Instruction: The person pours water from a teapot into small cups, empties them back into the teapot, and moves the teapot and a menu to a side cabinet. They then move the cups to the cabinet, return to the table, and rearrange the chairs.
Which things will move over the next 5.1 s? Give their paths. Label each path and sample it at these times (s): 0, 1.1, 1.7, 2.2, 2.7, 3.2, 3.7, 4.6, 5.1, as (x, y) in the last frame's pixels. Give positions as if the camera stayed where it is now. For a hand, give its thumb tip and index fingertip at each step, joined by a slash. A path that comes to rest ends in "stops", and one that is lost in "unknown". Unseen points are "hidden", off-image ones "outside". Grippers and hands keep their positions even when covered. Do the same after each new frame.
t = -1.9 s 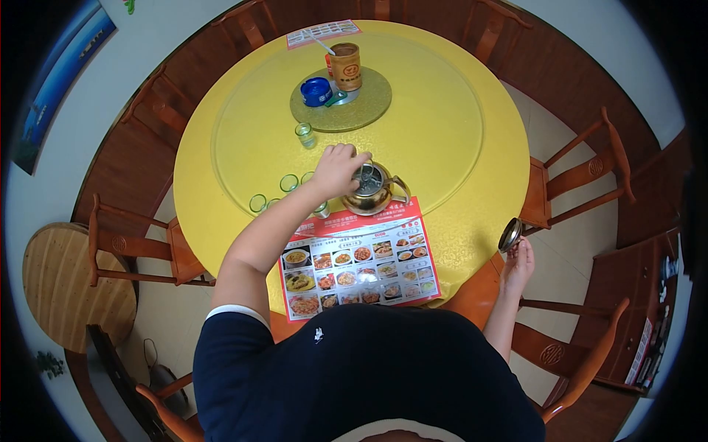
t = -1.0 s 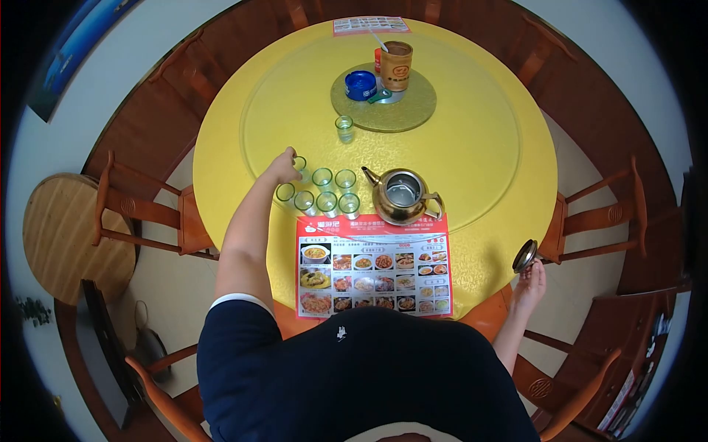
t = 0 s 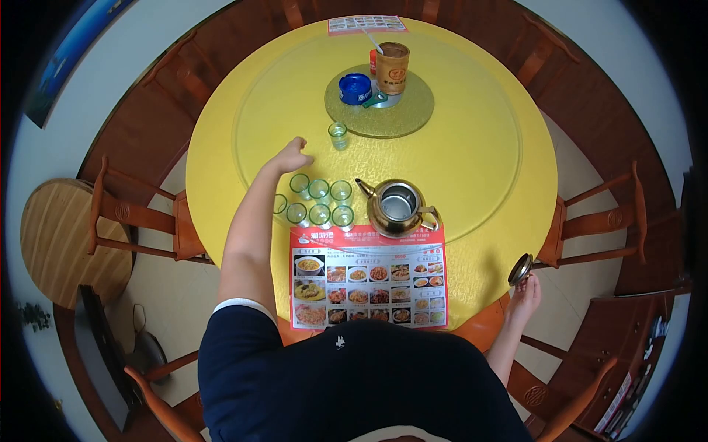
brass teapot lid: (520, 270) (519, 265) (525, 288) (528, 293) (530, 291) (529, 292) (530, 292) (517, 280) (408, 201)
small green glass cup: (338, 136) (341, 145) (380, 193) (385, 192) (387, 194) (389, 197) (396, 203) (394, 184) (268, 138)
left hand: (312, 166)/(303, 143) (353, 159)/(339, 138) (383, 210)/(376, 180) (386, 209)/(381, 179) (384, 210)/(383, 179) (384, 211)/(387, 181) (385, 204)/(402, 185) (388, 196)/(392, 171) (281, 148)/(265, 131)
right hand: (532, 277)/(528, 273) (531, 274)/(528, 268) (537, 301)/(533, 295) (539, 306)/(536, 298) (540, 305)/(537, 298) (540, 306)/(537, 298) (541, 305)/(538, 299) (530, 291)/(527, 284) (418, 203)/(419, 195)

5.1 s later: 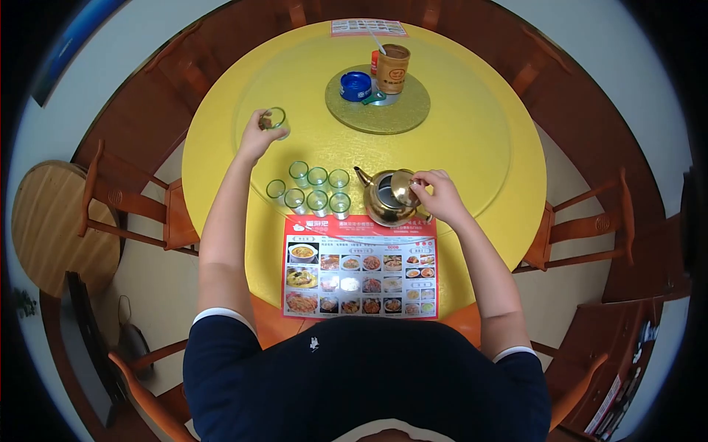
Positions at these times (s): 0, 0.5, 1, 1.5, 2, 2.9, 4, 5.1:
brass teapot: (391, 198) (391, 198) (391, 198) (391, 198) (390, 198) (423, 239) outside outside
brass teapot lid: (405, 188) (391, 191) (391, 191) (393, 191) (393, 191) (431, 241) outside outside
small green glass cup: (274, 120) (269, 154) (280, 161) (282, 164) (282, 167) (282, 167) hidden hidden
red laminated menu: (361, 267) (361, 267) (361, 267) (361, 267) (361, 267) (357, 270) (365, 258) (511, 391)
left hand: (287, 132)/(272, 115) (277, 164)/(267, 150) (285, 175)/(279, 157) (287, 179)/(282, 160) (258, 179)/(256, 186) (312, 312)/(317, 321) (341, 295)/(343, 300) (540, 383)/(539, 380)
right hand: (416, 188)/(416, 181) (397, 186)/(398, 180) (397, 189)/(396, 181) (423, 204)/(433, 192) (413, 198)/(423, 209) (462, 248)/(463, 266) outside outside

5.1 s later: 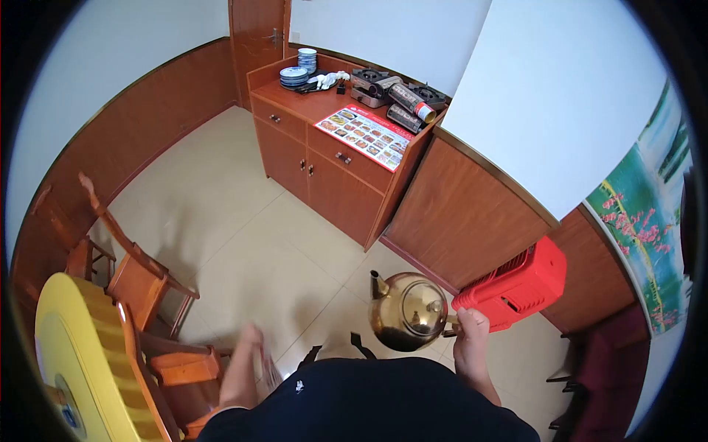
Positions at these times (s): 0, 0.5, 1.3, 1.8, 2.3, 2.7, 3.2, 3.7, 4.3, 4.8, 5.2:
brass teapot: (409, 312) (391, 148) (396, 114) (398, 121) (367, 99) (299, 81) (262, 78) (253, 74) hidden hidden hidden
brass teapot lid: (424, 308) (402, 146) (405, 113) (408, 119) (375, 96) (305, 79) (265, 76) (254, 74) hidden hidden hidden
red laminated menu: (269, 370) (333, 122) (339, 108) (365, 127) (356, 122) (356, 122) (356, 122) hidden hidden hidden hidden
left hand: (257, 332)/(256, 331) (312, 114)/(315, 112) (309, 106)/(315, 106) (342, 127)/(342, 129) (331, 127)/(331, 133) (221, 197)/(219, 198) (187, 198)/(185, 205) (181, 190)/(189, 197) (252, 232)/(260, 240) (162, 220)/(170, 225) (142, 226)/(146, 228)
right hand: (462, 312)/(466, 331) (428, 144)/(432, 156) (419, 106)/(415, 111) (418, 112)/(414, 117) (391, 93)/(390, 99) (320, 79)/(320, 83) (277, 77)/(276, 79) (261, 73)/(265, 73) (237, 80)/(242, 79) (171, 107)/(173, 112) (144, 127)/(146, 128)

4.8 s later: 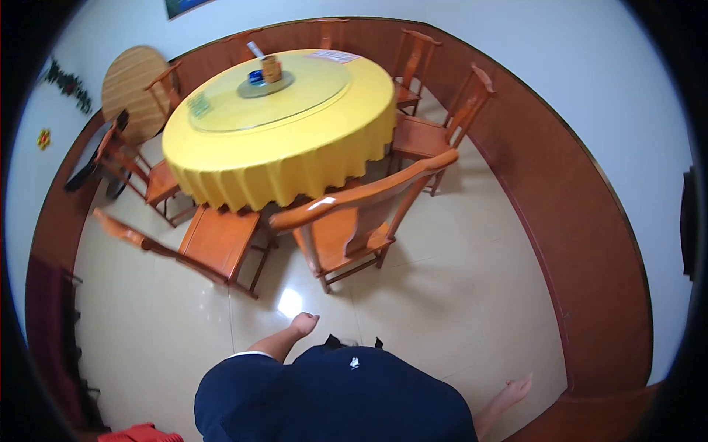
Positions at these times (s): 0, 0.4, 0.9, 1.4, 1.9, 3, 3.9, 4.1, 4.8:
red laminated menu: (334, 55) (334, 55) (334, 55) (334, 55) (334, 55) (334, 55) (358, 87) (360, 92) (366, 81)
round glass turntable: (269, 91) (269, 91) (269, 91) (269, 91) (269, 91) (284, 103) (274, 95) (271, 98) (265, 93)
left hand: (317, 316)/(312, 324) (376, 267)/(372, 272) (417, 289)/(412, 287) (406, 187)/(407, 189) (312, 110)/(313, 117) (327, 102)/(329, 103) (305, 97)/(309, 97) (304, 100)/(308, 100) (307, 86)/(311, 85)
right hand: (530, 377)/(524, 376) (556, 280)/(553, 283) (469, 126)/(467, 126) (407, 83)/(404, 82) (350, 69)/(349, 65) (370, 87)/(365, 85) (375, 70)/(379, 66) (385, 75)/(385, 76) (382, 67)/(380, 69)

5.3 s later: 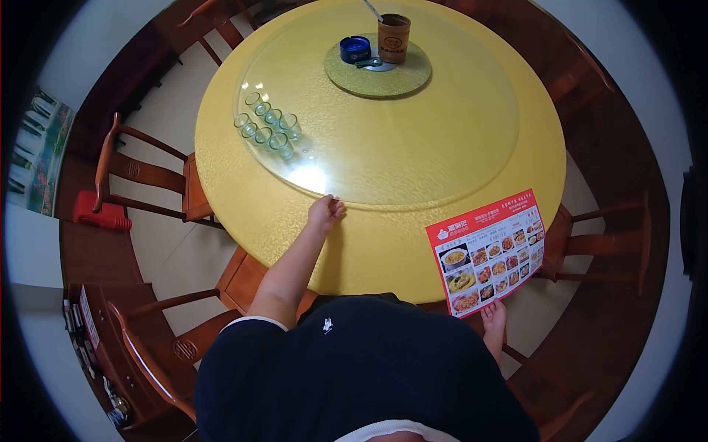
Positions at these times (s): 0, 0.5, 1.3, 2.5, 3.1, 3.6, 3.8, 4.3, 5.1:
pair of green glass cups: (282, 145) (282, 145) (282, 145) (360, 146) (375, 274) outside outside outside (100, 372)
red laminated menu: (489, 253) (489, 252) (491, 252) (488, 254) (502, 268) (439, 300) (157, 339) (66, 340) (72, 323)
left hand: (330, 195)/(336, 199) (356, 202)/(354, 207) (352, 169)/(321, 160) (381, 175)/(357, 161) (375, 273)/(352, 257) (254, 426)/(229, 426) outside (194, 439)/outside (109, 362)/(107, 366)
right hand: (496, 299)/(494, 297) (493, 299)/(490, 297) (501, 305)/(498, 307) (514, 293)/(507, 294) (534, 291)/(537, 284) (394, 395)/(400, 386) (220, 425)/(215, 423) (75, 366)/(71, 358) (76, 329)/(76, 327)

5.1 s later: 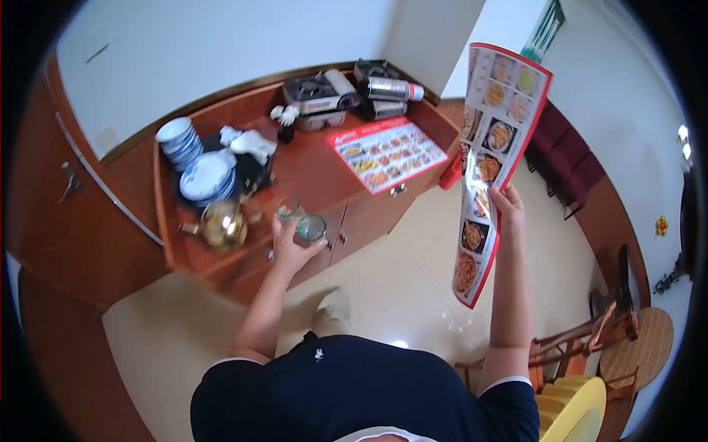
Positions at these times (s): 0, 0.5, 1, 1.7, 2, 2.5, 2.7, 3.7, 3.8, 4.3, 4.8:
pair of green glass cups: (300, 221) (310, 140) (310, 135) (309, 130) (310, 130) (339, 132) hidden hidden hidden hidden hidden
red laminated menu: (494, 160) (427, 118) (390, 144) (387, 150) (386, 150) (405, 156) stops
left hand: (322, 243)/(302, 217) (323, 163)/(309, 147) (321, 160)/(307, 146) (315, 158)/(306, 143) (314, 162)/(308, 143) (383, 195)/(378, 191) (436, 306)/(430, 302) unknown
right hand: (492, 191)/(490, 182) (441, 118)/(436, 115) (427, 162)/(428, 159) (414, 166)/(414, 170) (417, 167)/(418, 172) (422, 289)/(421, 292) (423, 359)/(420, 359) unknown

